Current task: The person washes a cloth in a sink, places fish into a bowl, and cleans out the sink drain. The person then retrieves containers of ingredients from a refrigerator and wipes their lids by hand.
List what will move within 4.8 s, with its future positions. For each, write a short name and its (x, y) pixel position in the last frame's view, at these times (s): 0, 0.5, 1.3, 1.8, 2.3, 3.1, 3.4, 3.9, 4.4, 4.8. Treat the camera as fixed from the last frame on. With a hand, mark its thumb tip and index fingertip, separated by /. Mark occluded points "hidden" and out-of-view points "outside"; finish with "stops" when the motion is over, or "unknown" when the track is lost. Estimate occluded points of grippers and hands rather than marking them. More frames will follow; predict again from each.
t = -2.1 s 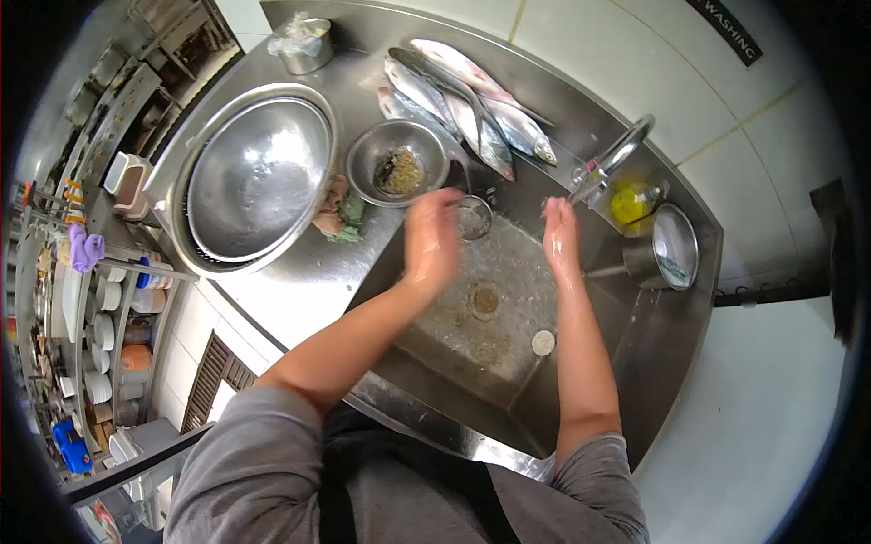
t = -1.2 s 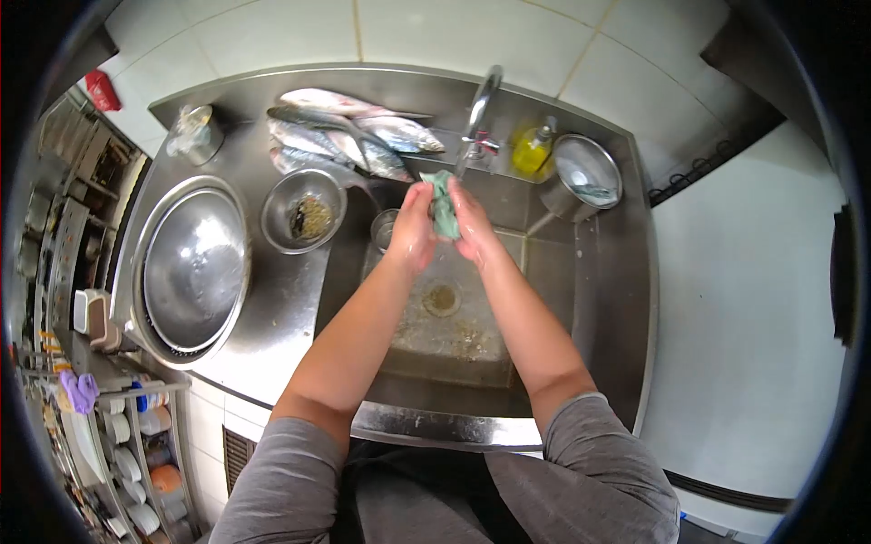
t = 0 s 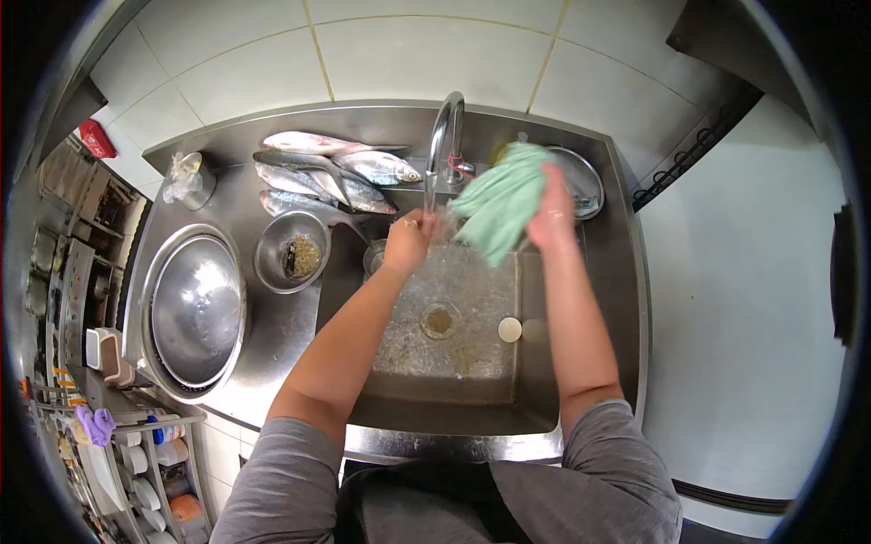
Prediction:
green and peach cloths: (498, 204) (438, 257) (459, 255) (428, 290) (428, 246) (419, 254) (404, 233) (417, 248) (437, 240) (412, 230)
left hand: (429, 226)/(429, 219) (444, 224)/(442, 201) (443, 240)/(466, 244) (416, 241)/(433, 251) (416, 203)/(432, 206) (402, 213)/(419, 216) (389, 226)/(396, 219) (422, 257)/(419, 244) (434, 258)/(434, 232) (403, 205)/(428, 215)
right hand: (545, 163)/(526, 162) (532, 184)/(536, 181) (447, 246)/(454, 247) (425, 217)/(427, 239) (436, 228)/(420, 243) (420, 221)/(415, 231) (403, 228)/(414, 241) (421, 208)/(425, 224) (457, 219)/(431, 221) (396, 223)/(406, 220)

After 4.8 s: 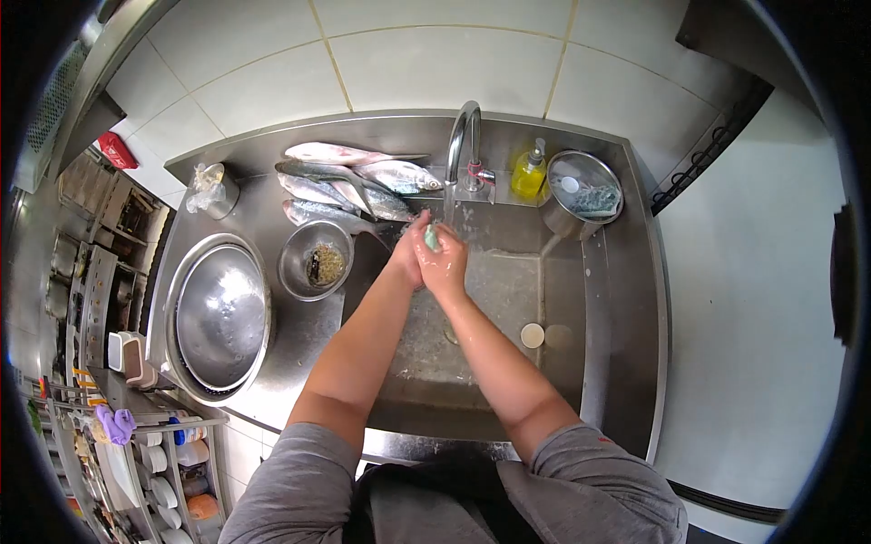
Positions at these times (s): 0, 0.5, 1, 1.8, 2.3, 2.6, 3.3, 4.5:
green and peach cloths: (433, 239) (447, 232) (452, 213) (441, 262) (418, 330) (431, 372) (380, 383) (182, 420)
left hand: (424, 213)/(449, 223) (452, 209)/(451, 204) (452, 201)/(440, 202) (461, 266)/(457, 268) (435, 348)/(440, 347) (445, 392)/(441, 391) (384, 401)/(368, 384) (174, 411)/(175, 407)
right hand: (417, 232)/(427, 229) (455, 212)/(435, 215) (455, 189)/(453, 208) (409, 224)/(409, 205) (415, 301)/(408, 296) (408, 336)/(407, 344) (418, 263)/(407, 280) (463, 206)/(467, 203)

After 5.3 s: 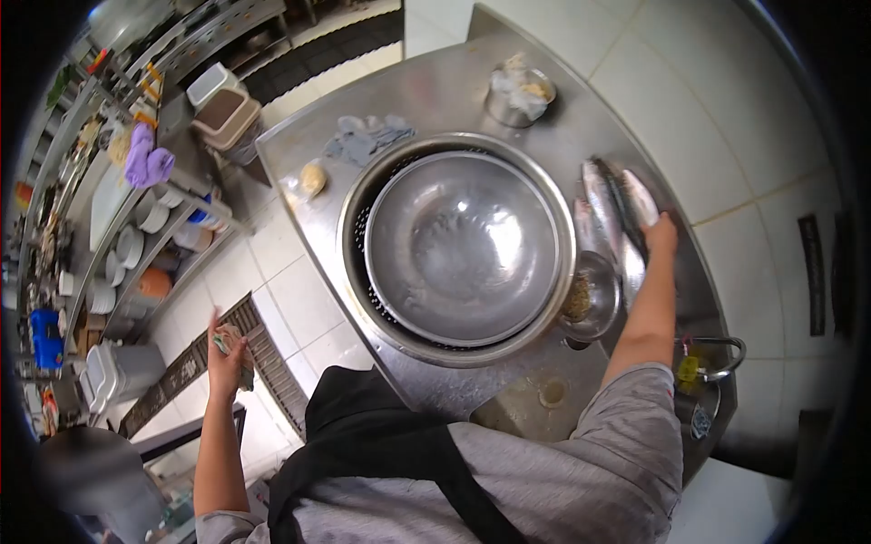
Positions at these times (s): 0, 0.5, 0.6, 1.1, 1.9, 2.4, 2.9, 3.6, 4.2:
green and peach cloths: (231, 351) (297, 275) (344, 241) (362, 228) (363, 233) stops
pinkish silver fish: (641, 201) (635, 194) (576, 212) (474, 261) stops
dark-backed silver fish: (619, 201) (619, 201) (619, 199) (616, 186) (647, 206) (507, 308) stops
silver fish: (631, 265) (631, 265) (631, 265) (631, 265) (631, 265) (631, 265) (627, 254) (441, 228) (463, 261)
left hand: (240, 337)/(218, 313) (318, 268)/(317, 260) (358, 246)/(346, 233) (370, 248)/(354, 218) (370, 255)/(354, 227) (373, 258)/(356, 230) stops
right hand: (643, 227)/(660, 218) (652, 227)/(660, 209) (610, 247)/(611, 222) (634, 211)/(633, 197) (670, 239)/(683, 225) (544, 256)/(551, 248) (629, 276)/(648, 268) (504, 242)/(491, 230) (640, 298)/(658, 266)

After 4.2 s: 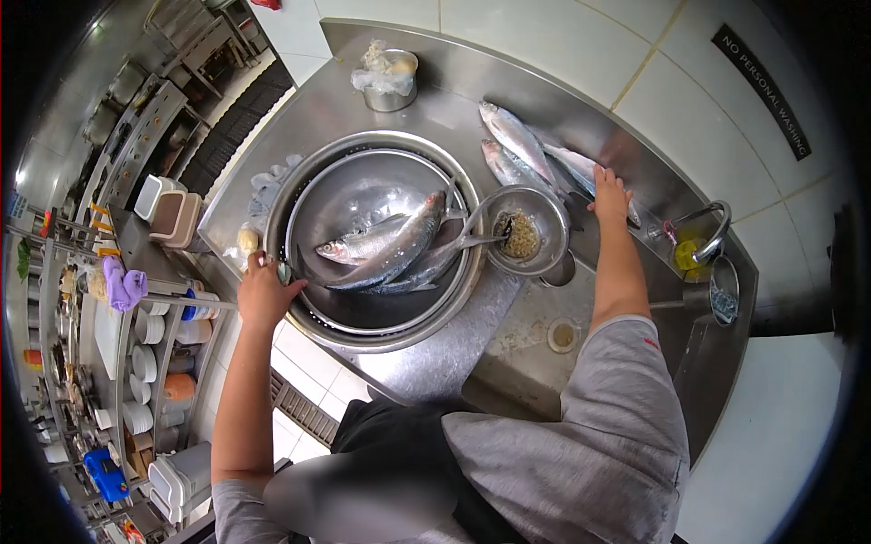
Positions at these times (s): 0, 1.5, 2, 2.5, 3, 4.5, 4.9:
silver fish: (593, 180) (347, 242) stops
silver fish: (517, 140) (507, 130) (520, 115) (353, 228) (360, 208) stops
silver fish: (506, 167) (506, 167) (506, 167) (506, 167) (498, 172) (356, 227) (364, 228)
right hand: (595, 208)/(598, 167) (512, 149)/(542, 144) (527, 119)/(539, 120) (388, 205)/(397, 201) (501, 189)/(509, 169) (371, 240)/(368, 216) (370, 237)/(376, 204)

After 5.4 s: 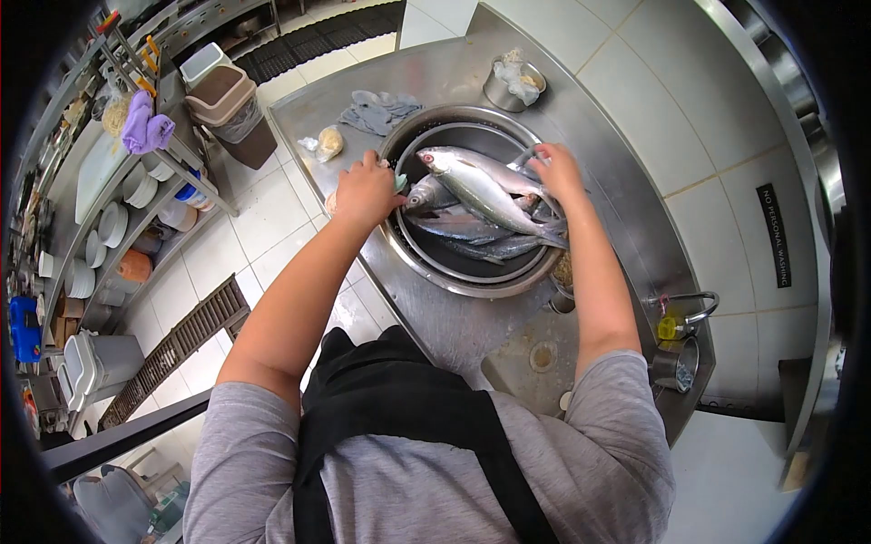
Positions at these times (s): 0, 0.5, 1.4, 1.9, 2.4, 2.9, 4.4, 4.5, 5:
green and peach cloths: (397, 182) (394, 186) (371, 160) (389, 124) (477, 110) (384, 183) (396, 315) (398, 314) (404, 310)
large steel colander with nested bowl: (471, 201) (473, 202) (469, 201) (479, 196) (550, 167) (553, 178) stops
small steel bowl of scraps: (563, 272) (563, 272) (563, 272) (575, 270) (571, 377) (567, 354) (512, 273) stops
left hand: (401, 200)/(384, 180) (403, 202)/(381, 183) (386, 165)/(389, 158) (406, 132)/(401, 125) (489, 118)/(484, 110) (404, 152)/(396, 151) (412, 313)/(403, 298) (413, 312)/(404, 297) (418, 314)/(411, 299)
right hand: (527, 169)/(532, 150) (551, 167)/(552, 150) (573, 187)/(580, 174) (563, 293)/(557, 295) (555, 399)/(557, 395) (557, 372)/(558, 372) (539, 352)/(543, 350) (535, 354)/(541, 348) (535, 354)/(536, 352)

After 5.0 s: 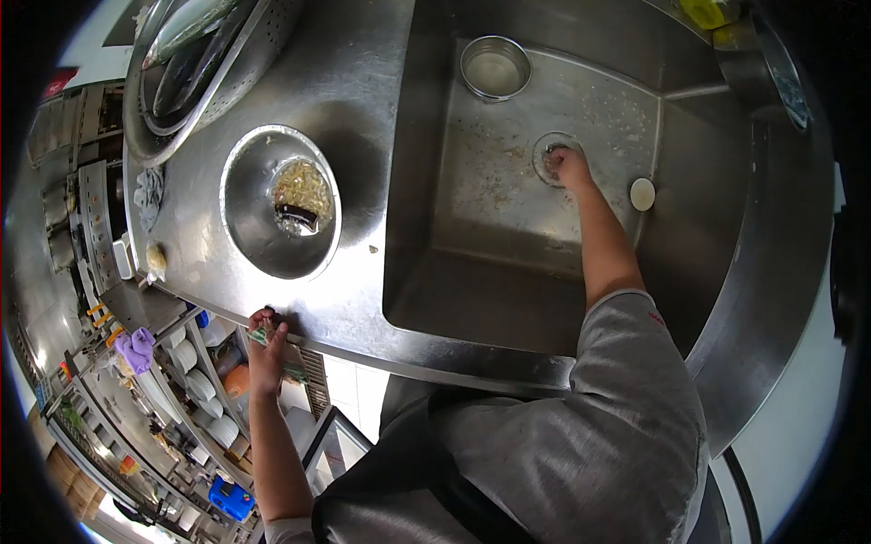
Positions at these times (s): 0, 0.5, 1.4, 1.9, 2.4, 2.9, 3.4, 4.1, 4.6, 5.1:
clump of fish scales and scraps: (553, 163) (531, 178) hidden hidden hidden hidden hidden hidden hidden hidden
clump of fish scales and scraps: hidden hidden hidden (554, 151) (557, 157) (556, 154) (501, 163) hidden hidden hidden
right hand: (552, 160)/(552, 155) (531, 175)/(525, 160) (577, 165)/(575, 160) (545, 153)/(549, 149) (553, 173)/(549, 166) (549, 159)/(551, 164) (492, 162)/(493, 153) (480, 147)/(477, 140) (502, 185)/(492, 181) (469, 151)/(458, 139)

